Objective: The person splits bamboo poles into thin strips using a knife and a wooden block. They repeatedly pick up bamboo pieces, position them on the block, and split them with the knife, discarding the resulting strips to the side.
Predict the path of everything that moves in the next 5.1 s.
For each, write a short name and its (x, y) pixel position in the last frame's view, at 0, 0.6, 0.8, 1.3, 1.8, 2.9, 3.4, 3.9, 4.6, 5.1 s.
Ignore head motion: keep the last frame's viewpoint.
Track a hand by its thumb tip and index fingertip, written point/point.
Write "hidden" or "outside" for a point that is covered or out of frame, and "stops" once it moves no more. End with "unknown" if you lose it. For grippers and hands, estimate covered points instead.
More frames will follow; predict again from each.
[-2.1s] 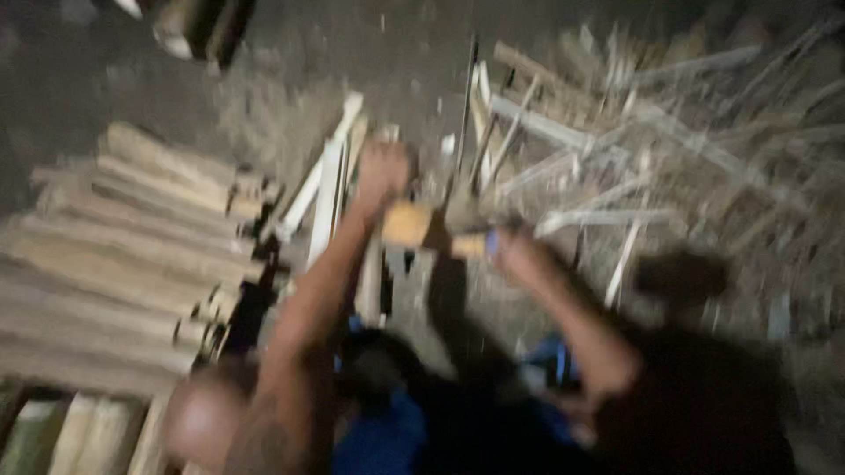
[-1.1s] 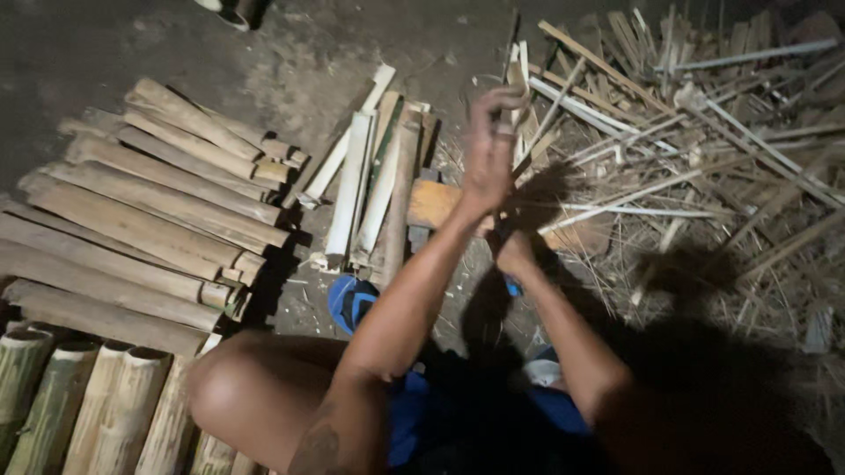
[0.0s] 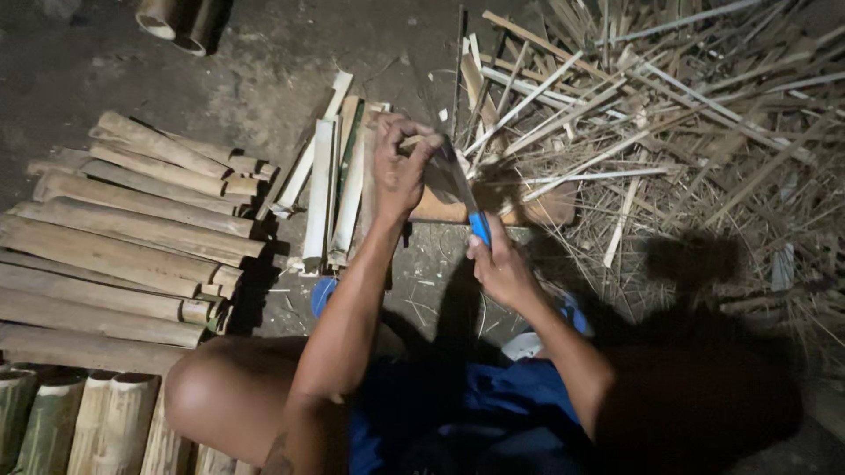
long knife with blue handle: (459, 182) (475, 213) (447, 167) (458, 200) (441, 182) (476, 224) (455, 202) (465, 194) (445, 187) (444, 194)
tan bamboo slat: (433, 165) (432, 177) (430, 163) (425, 164) (425, 164) (439, 214) (421, 165) (421, 176) (412, 163) (404, 158)
left hand: (434, 143)/(424, 138) (422, 144)/(416, 140) (420, 141)/(415, 139) (418, 149)/(408, 130) (418, 140)/(404, 145) (452, 188)/(457, 183) (397, 129)/(406, 123) (381, 131)/(399, 142) (428, 145)/(386, 122) (405, 126)/(366, 125)
right hand: (475, 246)/(480, 228) (481, 245)/(491, 233) (462, 239)/(471, 223) (471, 245)/(484, 235) (449, 237)/(459, 227) (472, 255)/(482, 249) (464, 252)/(475, 243) (474, 240)/(484, 225) (460, 248)/(473, 232) (459, 245)/(473, 226)

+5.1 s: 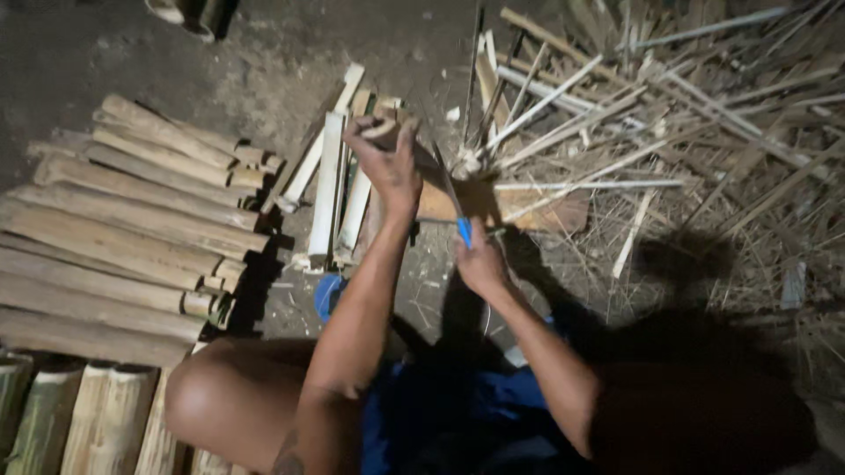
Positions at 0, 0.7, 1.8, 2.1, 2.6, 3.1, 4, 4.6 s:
long knife with blue handle: (450, 191) (437, 197) (356, 208) (374, 194) (401, 198) (477, 195) (517, 160) (528, 184)
tan bamboo slat: (412, 156) (343, 93) hidden hidden hidden hidden hidden hidden
tan bamboo slat with pale inner face: (357, 201) (357, 201) (357, 201) (344, 170) (350, 191) (303, 143) (504, 221) (516, 217)
left hand: (414, 122)/(374, 120) (374, 135)/(350, 127) (329, 214)/(321, 210) (352, 215)/(348, 208) (367, 221)/(363, 221) (357, 137)/(355, 126) (510, 240)/(505, 180) (516, 233)/(502, 179)
right hand: (464, 243)/(478, 225) (448, 244)/(457, 230) (386, 250)/(393, 248) (399, 247)/(405, 246) (422, 250)/(426, 246) (483, 256)/(489, 241) (526, 267)/(528, 234) (532, 259)/(549, 231)

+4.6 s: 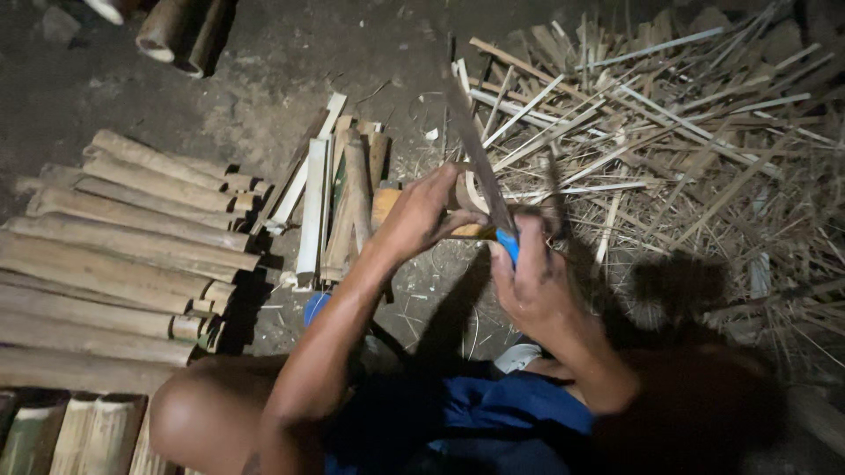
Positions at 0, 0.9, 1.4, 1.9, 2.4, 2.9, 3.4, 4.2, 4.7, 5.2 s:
long knife with blue handle: (483, 172) (460, 103) (442, 178) (459, 214) (452, 196) (445, 175) (453, 201) (445, 180) (452, 205) (450, 209)
tan bamboo slat with pale inner face: (467, 194) (464, 166) (473, 178) (422, 141) (433, 119) (400, 130) (403, 125) (424, 169) (414, 167) (412, 170)
left hand: (479, 220)/(464, 172) (421, 33)/outside (402, 126)/(390, 128) (412, 128)/(419, 116) (441, 94)/(428, 65) (384, 100)/(364, 60) (384, 87)/(374, 61) (421, 147)/(412, 142) (408, 135)/(402, 133) (392, 133)/(395, 129)
right hand: (491, 239)/(505, 213) (514, 197)/(524, 178) (484, 220)/(490, 209) (456, 230)/(460, 224) (468, 219)/(470, 208) (466, 220)/(466, 207) (464, 241)/(471, 231) (468, 252)/(477, 239) (460, 245)/(474, 231) (451, 250)/(461, 240)

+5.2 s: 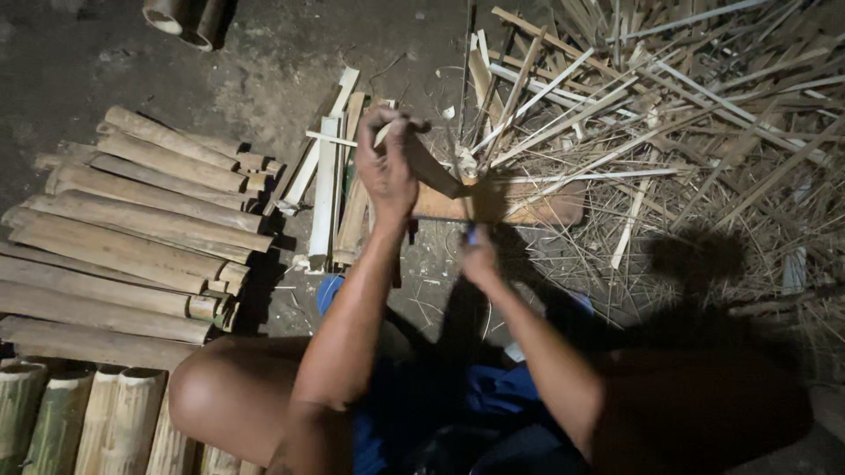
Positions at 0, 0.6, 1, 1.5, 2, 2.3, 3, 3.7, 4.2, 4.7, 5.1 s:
long knife with blue handle: (462, 195) (441, 169) (475, 209) (472, 209) (476, 210) (474, 211) (463, 194) (450, 173) (460, 192) (479, 201) (480, 204)
tan bamboo slat with pale inner face: (425, 161) (420, 155) (429, 159) (429, 164) (427, 156) (428, 138) (403, 165) (417, 157) (416, 157) (419, 156) (400, 148)
left hand: (404, 122)/(407, 117) (409, 131)/(402, 128) (411, 127)/(402, 127) (402, 145)/(405, 141) (440, 162)/(442, 152) (436, 141)/(445, 119) (352, 115)/(379, 130) (410, 137)/(375, 98) (408, 117)/(381, 109) (410, 123)/(374, 108) (416, 147)/(402, 134)
right hand: (463, 239)/(473, 228) (450, 227)/(457, 213) (480, 241)/(491, 230) (473, 243)/(485, 238) (482, 252)/(486, 255) (477, 250)/(487, 246) (471, 238)/(478, 226) (471, 246)/(483, 235) (475, 244)/(487, 227) (489, 248)/(503, 229) (483, 247)/(492, 237)

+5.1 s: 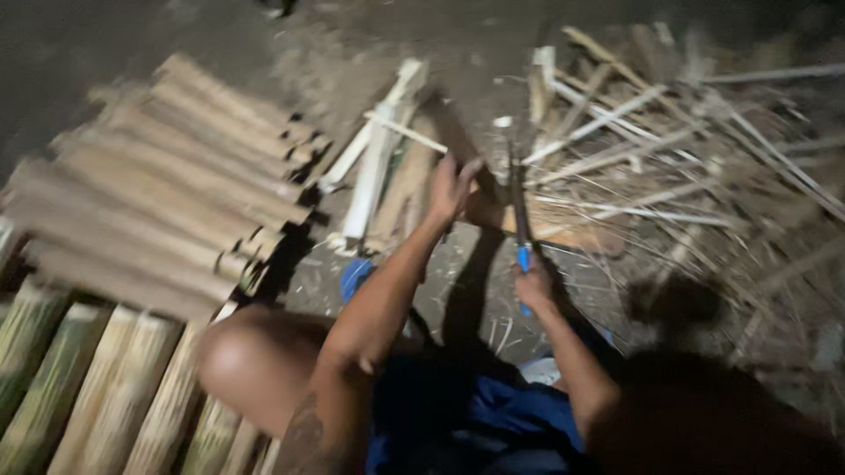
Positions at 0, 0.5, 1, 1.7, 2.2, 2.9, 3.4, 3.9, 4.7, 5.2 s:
long knife with blue handle: (519, 218) (411, 196) (379, 197) (394, 185) (538, 152) (617, 179) (604, 199) (596, 185) (683, 142) (544, 77)
tan bamboo slat with pale inner face: (456, 148) (307, 164) (215, 154) (220, 130) stops
wide bamboo slat with pale inner face: (368, 178) (368, 178) (368, 178) (349, 164) (460, 136) (585, 224) (591, 227) (584, 200) (635, 184) (548, 102)
left hand: (476, 150)/(463, 135) (374, 206)/(352, 209) (302, 172)/(288, 184) (364, 201)/(354, 196) (486, 159)/(453, 119) (573, 243)/(589, 183) (575, 240)/(584, 184) (572, 220)/(571, 146) unknown
right hand: (514, 261)/(524, 253) (434, 247)/(442, 248) (403, 242)/(410, 244) (418, 242)/(425, 243) (532, 248)/(538, 235) (606, 288)/(611, 259) (604, 284)/(625, 265) (607, 247)/(629, 222) (697, 206)/(708, 201) (599, 149)/(618, 116)

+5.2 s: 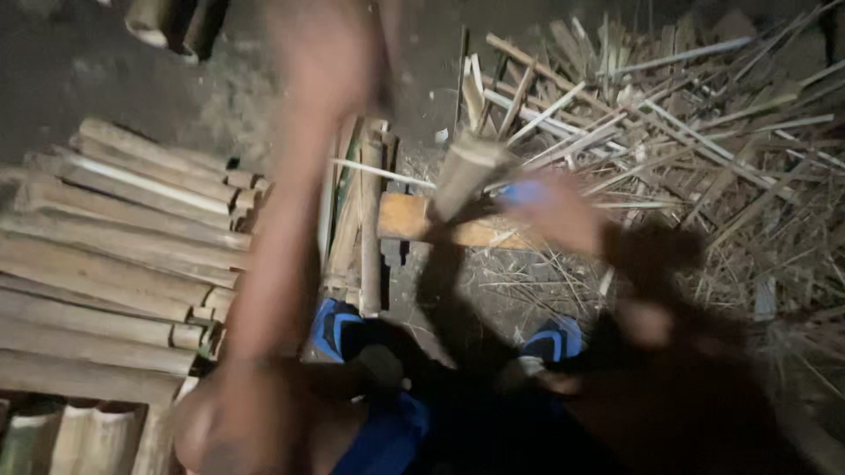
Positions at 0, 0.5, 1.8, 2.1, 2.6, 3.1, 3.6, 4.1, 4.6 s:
long knife with blue handle: (456, 152) (446, 236) (455, 267) (427, 256) (452, 259) (430, 241) (448, 273) (425, 252) (447, 270)
wide bamboo slat with pale inner face: (463, 175) (479, 220) (435, 231) (360, 230) (418, 208) (377, 228) (406, 208) (385, 200) (415, 203)
left hand: (428, 91)/(398, 92) (432, 153)/(401, 142) (424, 186)/(420, 181) (283, 189)/(303, 190) (424, 181)/(399, 149) (336, 194)/(297, 161) (411, 174)/(377, 145) (372, 150)/(338, 109) (410, 173)/(390, 138)
right hand: (520, 211)/(531, 178) (503, 246)/(499, 229) (459, 302)/(470, 282) (431, 312)/(439, 296) (453, 286)/(460, 270) (446, 289)/(453, 271) (463, 293)/(470, 282) (441, 295)/(441, 289) (469, 282)/(467, 279)

